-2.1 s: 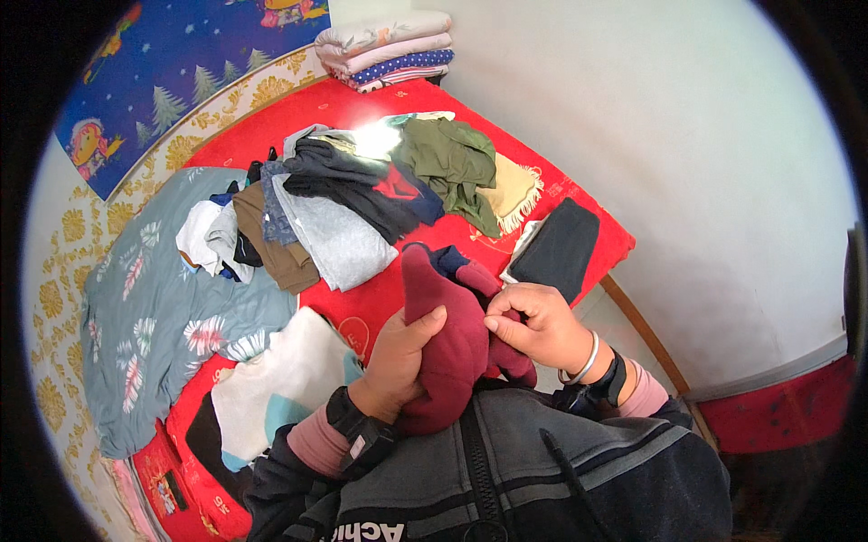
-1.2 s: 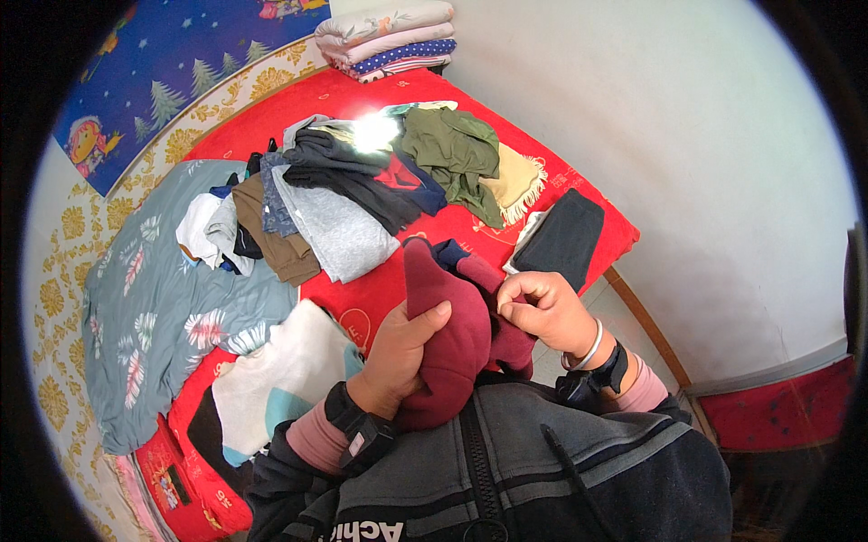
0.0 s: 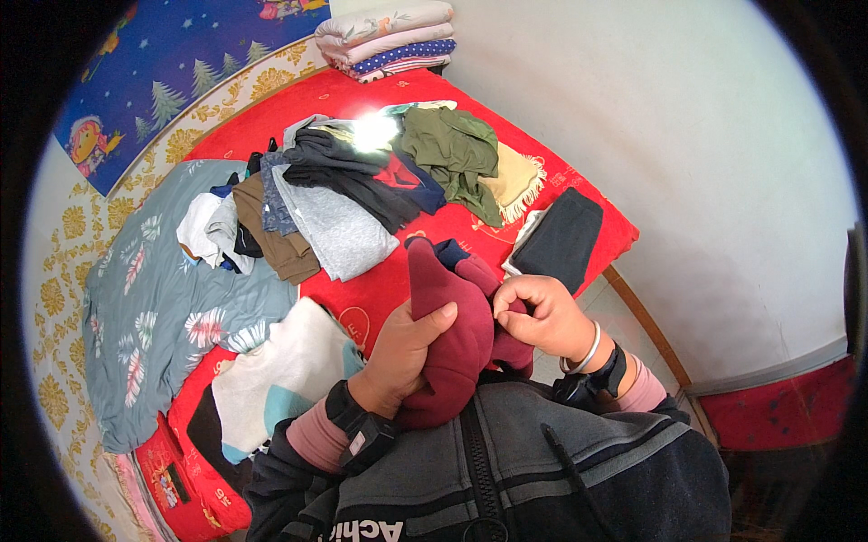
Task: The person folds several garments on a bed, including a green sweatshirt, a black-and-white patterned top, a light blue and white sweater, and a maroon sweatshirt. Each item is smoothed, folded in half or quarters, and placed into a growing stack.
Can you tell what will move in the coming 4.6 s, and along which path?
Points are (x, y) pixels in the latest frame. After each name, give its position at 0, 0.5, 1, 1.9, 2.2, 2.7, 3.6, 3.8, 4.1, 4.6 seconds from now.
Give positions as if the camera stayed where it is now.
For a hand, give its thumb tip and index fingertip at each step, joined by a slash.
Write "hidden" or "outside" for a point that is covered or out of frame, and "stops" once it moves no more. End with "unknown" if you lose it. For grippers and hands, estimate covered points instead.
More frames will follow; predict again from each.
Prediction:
maroon sweatshirt with navy collar and bear print: (461, 331) (462, 331) (463, 330) (464, 331) (463, 331) (447, 302) (465, 263) (459, 253) (460, 232) (473, 236)
right hand: (502, 318)/(501, 317) (505, 315)/(502, 314) (496, 305)/(500, 311) (496, 319)/(502, 317) (500, 310)/(503, 311) (540, 272)/(539, 261) (611, 180)/(604, 188) (595, 164)/(592, 175) (597, 164)/(598, 177) (625, 155)/(628, 166)

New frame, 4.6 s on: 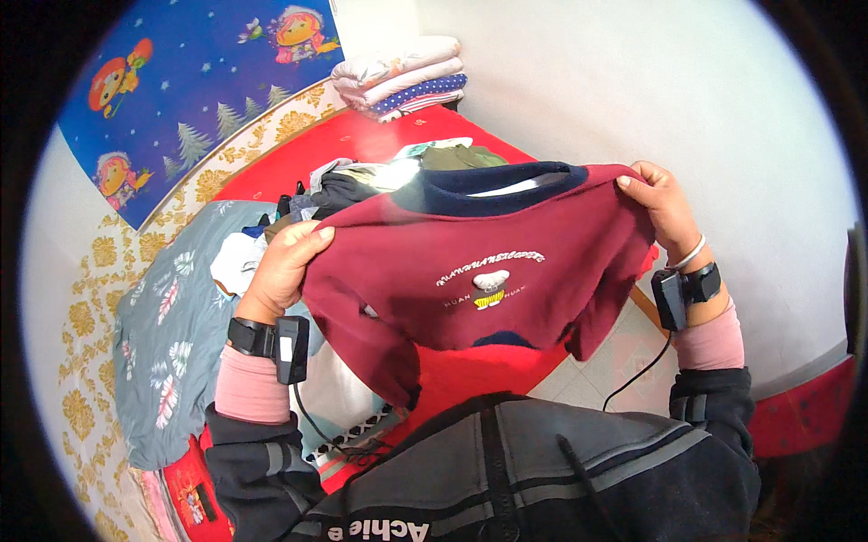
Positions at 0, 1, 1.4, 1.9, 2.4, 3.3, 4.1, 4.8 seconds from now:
maroon sweatshirt with navy collar and bear print: (480, 271) (471, 299) (472, 309) (481, 321) (505, 272) (464, 283) (464, 325) (472, 327)
left hand: (329, 229)/(346, 229) (451, 314)/(465, 283) (457, 306)/(471, 281) (452, 310)/(462, 292) (345, 284)/(337, 289) (351, 291)/(359, 285) (408, 368)/(408, 365) (498, 409)/(509, 397)
right hand: (619, 179)/(624, 189) (524, 245)/(521, 237) (509, 328)/(511, 304) (541, 298)/(535, 284) (637, 196)/(639, 194) (546, 369)/(531, 353) (537, 421)/(534, 421) (554, 396)/(560, 388)

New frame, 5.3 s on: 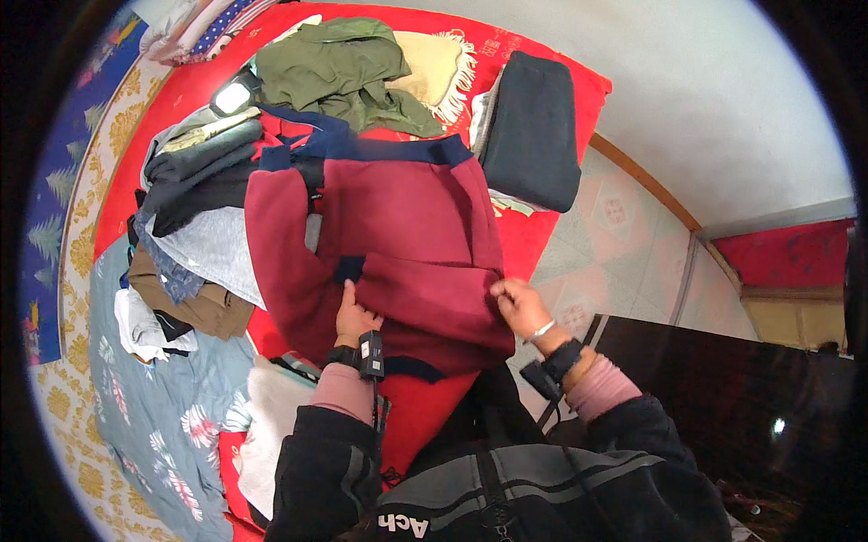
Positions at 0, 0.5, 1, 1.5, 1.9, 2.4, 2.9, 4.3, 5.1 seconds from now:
maroon sweatshirt with navy collar and bear print: (396, 257) (397, 257) (393, 251) (397, 238) (396, 236) (396, 237) (392, 254) (414, 250) (416, 259)
left hand: (345, 282)/(364, 279) (358, 295)/(354, 282) (370, 269)/(362, 252) unknown
right hand: (498, 302)/(486, 285) (503, 283)/(501, 269) (483, 319)/(482, 288) (470, 316)/(468, 291) (492, 169)/(494, 140) (426, 295)/(409, 273) (392, 316)/(382, 289) (448, 269)/(447, 241) (523, 324)/(506, 301)

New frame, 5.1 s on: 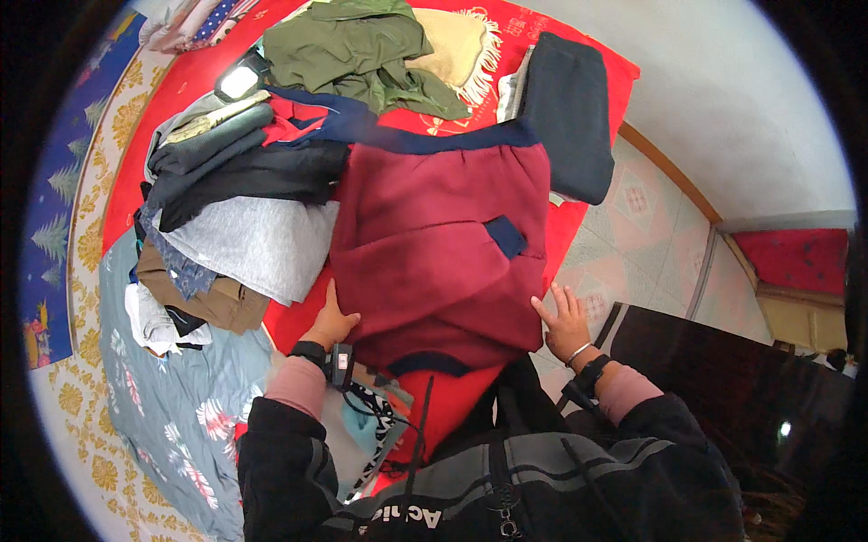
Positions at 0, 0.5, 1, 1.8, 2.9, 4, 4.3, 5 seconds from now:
maroon sweatshirt with navy collar and bear print: (439, 249) (458, 295) (464, 233) (448, 270) (445, 273) (239, 473) (303, 451) (310, 457)
left hand: (354, 314)/(329, 276) (351, 351)/(365, 346) (349, 242)/(348, 244) (386, 283)/(372, 246) (382, 261)/(363, 226) (223, 529)/(220, 508) (287, 502)/(293, 502) (328, 483)/(301, 475)
right hand: (548, 319)/(532, 295) (569, 351)/(558, 339) (568, 244)/(556, 247) (525, 284)/(531, 252) (469, 299)/(472, 262) (291, 403)/(270, 377) (332, 395)/(336, 379) (349, 453)/(316, 435)

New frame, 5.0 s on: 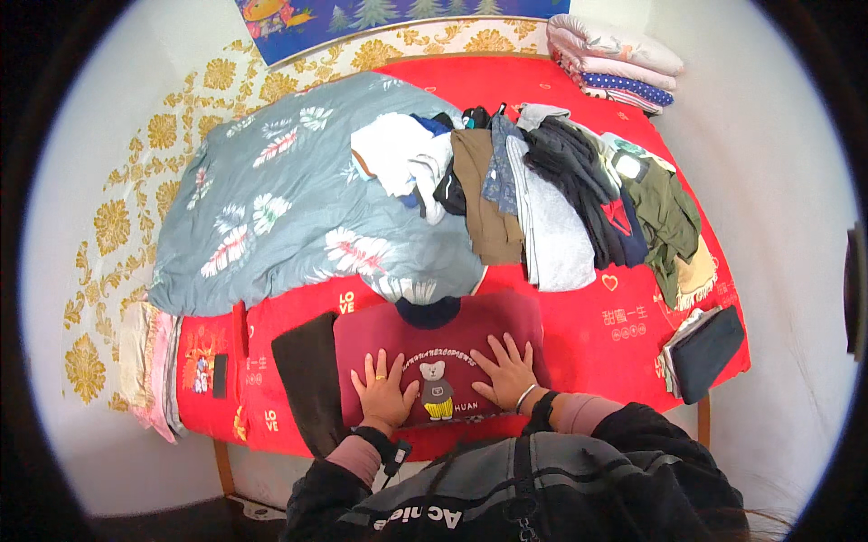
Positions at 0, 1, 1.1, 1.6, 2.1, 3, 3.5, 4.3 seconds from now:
left hand: (414, 386)/(399, 358) (381, 357)/(358, 332) (383, 350)/(359, 323) (453, 382)/(445, 352) (451, 375)/(442, 347) (445, 377)/(434, 350) (441, 376)/(427, 350) (438, 371)/(424, 348)
right hand: (476, 386)/(475, 353) (495, 345)/(501, 317) (496, 341)/(502, 314) (472, 382)/(464, 354) (471, 378)/(464, 352) (507, 385)/(502, 354) (538, 407)/(531, 370) (568, 402)/(565, 390)

